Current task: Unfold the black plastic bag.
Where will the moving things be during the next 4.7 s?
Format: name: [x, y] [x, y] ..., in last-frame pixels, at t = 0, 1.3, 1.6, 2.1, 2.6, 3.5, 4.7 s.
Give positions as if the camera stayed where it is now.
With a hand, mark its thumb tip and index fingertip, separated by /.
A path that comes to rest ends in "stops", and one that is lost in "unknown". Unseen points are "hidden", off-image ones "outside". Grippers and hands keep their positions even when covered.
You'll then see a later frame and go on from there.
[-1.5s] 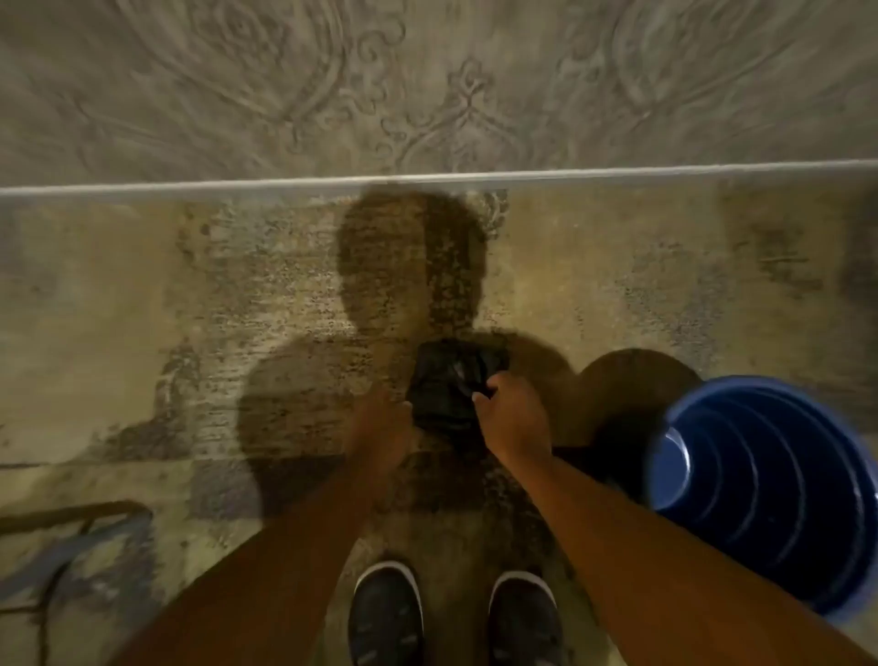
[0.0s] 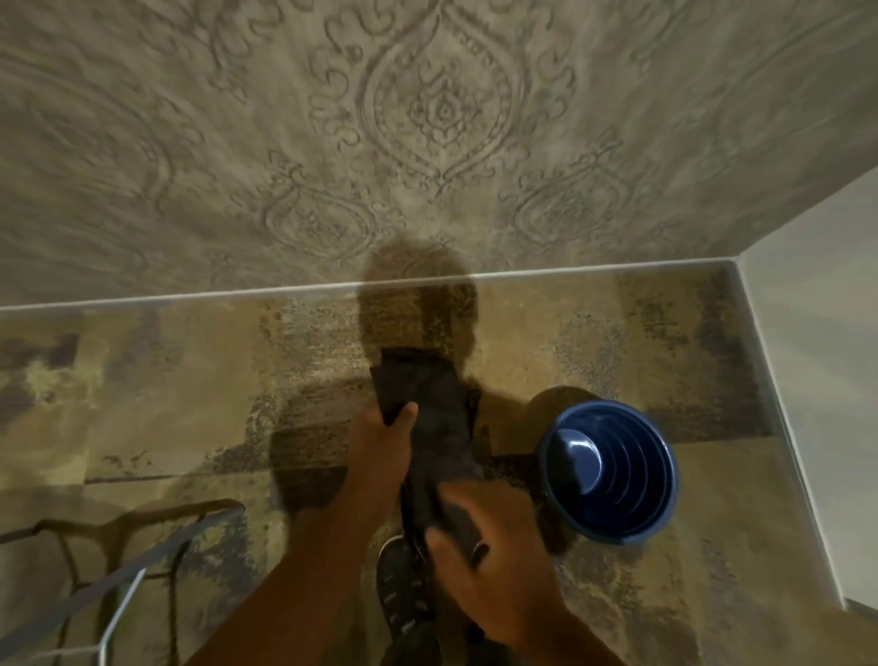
black plastic bag: [436, 446] [450, 446] [439, 457] [461, 468] [567, 499] [609, 512] [658, 514]
left hand: [414, 398]/[417, 422] [395, 425]/[407, 444] [369, 425]/[366, 408] [371, 426]/[354, 399] [553, 483]/[578, 494] [556, 518]/[477, 452] [654, 570]/[629, 428]
right hand: [426, 524]/[434, 492] [530, 413]/[509, 447] [536, 445]/[539, 488] [548, 497]/[549, 486] [577, 538]/[583, 528] [668, 497]/[670, 534] [692, 494]/[678, 485]

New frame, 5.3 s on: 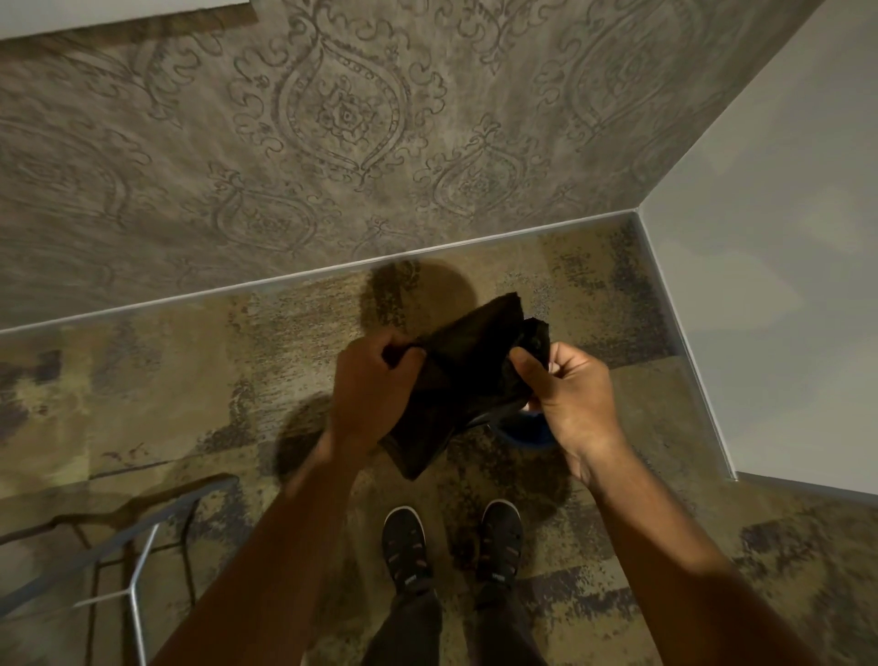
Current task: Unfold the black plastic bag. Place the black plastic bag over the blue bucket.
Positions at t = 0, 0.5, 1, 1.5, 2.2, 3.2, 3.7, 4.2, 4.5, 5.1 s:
black plastic bag: [460, 378] [443, 386] [440, 413] [440, 399] [472, 405] [461, 426] [481, 394] [500, 396] [525, 441] [567, 389]
left hand: [415, 347]/[414, 356] [340, 347]/[344, 355] [420, 331]/[424, 333] [380, 394]/[372, 378] [360, 369]/[379, 357] [401, 406]/[391, 401] [350, 319]/[361, 306] [399, 369]/[404, 367] [448, 349]/[456, 353] [523, 288]/[525, 318]
right hand: [513, 347]/[525, 379] [541, 354]/[550, 363] [450, 383]/[505, 302] [488, 328]/[476, 337] [583, 344]/[580, 366] [509, 355]/[489, 353] [605, 332]/[588, 309] [607, 418]/[589, 397] [627, 390]/[617, 382] [474, 419]/[475, 371]

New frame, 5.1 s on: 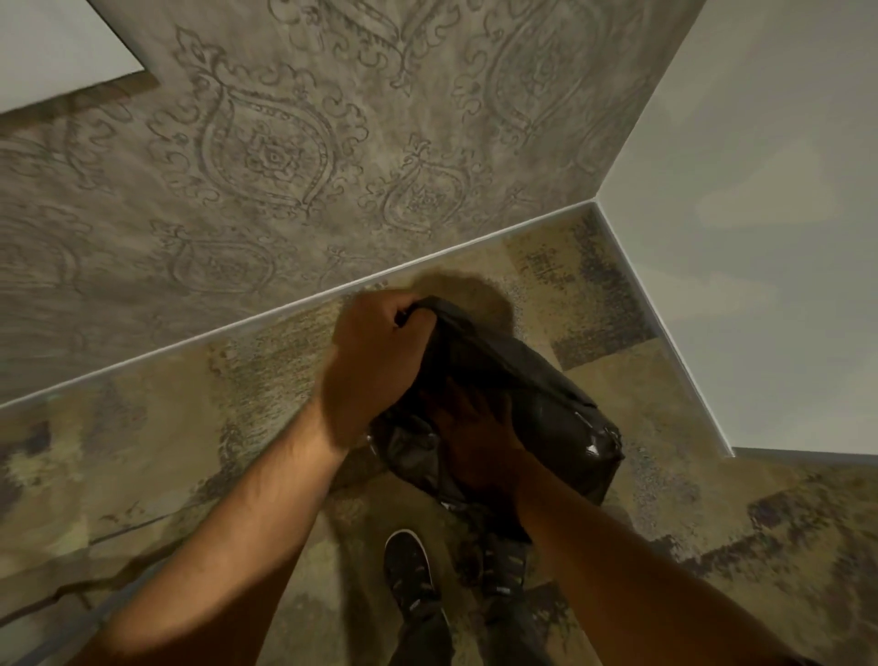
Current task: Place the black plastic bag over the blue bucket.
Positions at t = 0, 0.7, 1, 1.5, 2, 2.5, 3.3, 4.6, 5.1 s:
black plastic bag: [501, 398] [509, 389] [543, 389] [561, 423] [521, 448] [511, 402] [508, 388] [506, 404] [503, 400]
left hand: [423, 308]/[431, 338] [473, 311]/[490, 323] [497, 316]/[508, 338] [510, 412]/[524, 401] [455, 389]/[465, 385] [457, 363]/[459, 368] [453, 370]/[448, 389] [446, 424]/[456, 423] [441, 420]/[456, 430]
right hand: [424, 439]/[424, 389] [457, 423]/[474, 362] [509, 449]/[517, 409] [639, 443]/[625, 408] [612, 415]/[597, 417] [584, 351]/[582, 352] [554, 358]/[561, 374] [571, 412]/[566, 420] [561, 422]/[555, 416]

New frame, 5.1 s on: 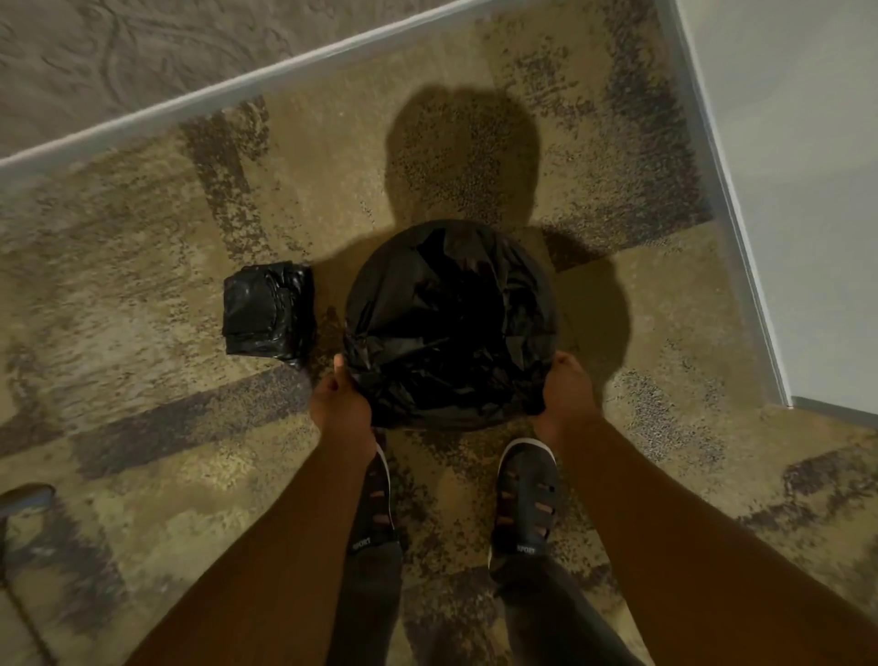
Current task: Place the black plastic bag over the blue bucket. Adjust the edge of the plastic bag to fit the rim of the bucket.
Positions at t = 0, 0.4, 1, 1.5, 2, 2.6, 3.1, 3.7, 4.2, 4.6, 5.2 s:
black plastic bag: [450, 327] [449, 328] [455, 335] [468, 330] [462, 329] [468, 329] [460, 324] [461, 313] [457, 327] [465, 321] [466, 326]
left hand: [335, 361]/[361, 381] [307, 324]/[299, 312] [355, 301]/[374, 315] [370, 267]/[353, 249] [358, 305]/[367, 317] [385, 282]/[382, 275] [369, 318]/[373, 315] [420, 337]/[436, 324] [425, 374]/[435, 314] [469, 344]/[479, 331] [454, 333]/[459, 328]
right hand: [548, 368]/[538, 354] [582, 292]/[580, 282] [548, 252]/[531, 257] [581, 344]/[590, 339] [614, 316]/[575, 319] [570, 367]/[554, 373] [478, 350]/[470, 337] [452, 356]/[451, 340] [462, 384]/[462, 322] [432, 399]/[457, 374] [456, 380]/[462, 371]

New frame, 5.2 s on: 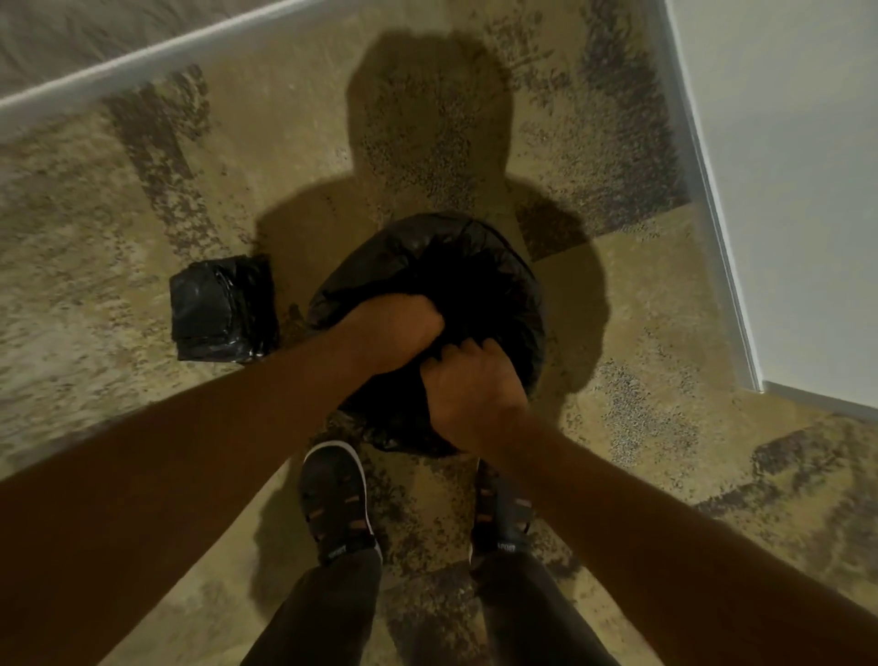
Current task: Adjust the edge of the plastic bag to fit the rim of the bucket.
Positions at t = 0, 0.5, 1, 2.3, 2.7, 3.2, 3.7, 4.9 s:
black plastic bag: [439, 327] [434, 331] [438, 329] [430, 341] [428, 341] [430, 342] [447, 295] outside
blue plastic bucket: [434, 332] [434, 332] [434, 332] [434, 332] [434, 332] [431, 340] [447, 297] [612, 9]
left hand: [427, 335]/[433, 328] [413, 344]/[429, 307] [418, 337]/[432, 319] [312, 350]/[327, 359] [375, 398]/[372, 406] [332, 382]/[330, 376] [343, 337]/[336, 322] [534, 1]/outside
right hand: [429, 389]/[437, 376] [431, 368]/[434, 322] [382, 431]/[402, 394] [536, 354]/[560, 349] [503, 424]/[478, 426] [526, 392]/[520, 413] [538, 375]/[536, 376] [680, 69]/[689, 53]

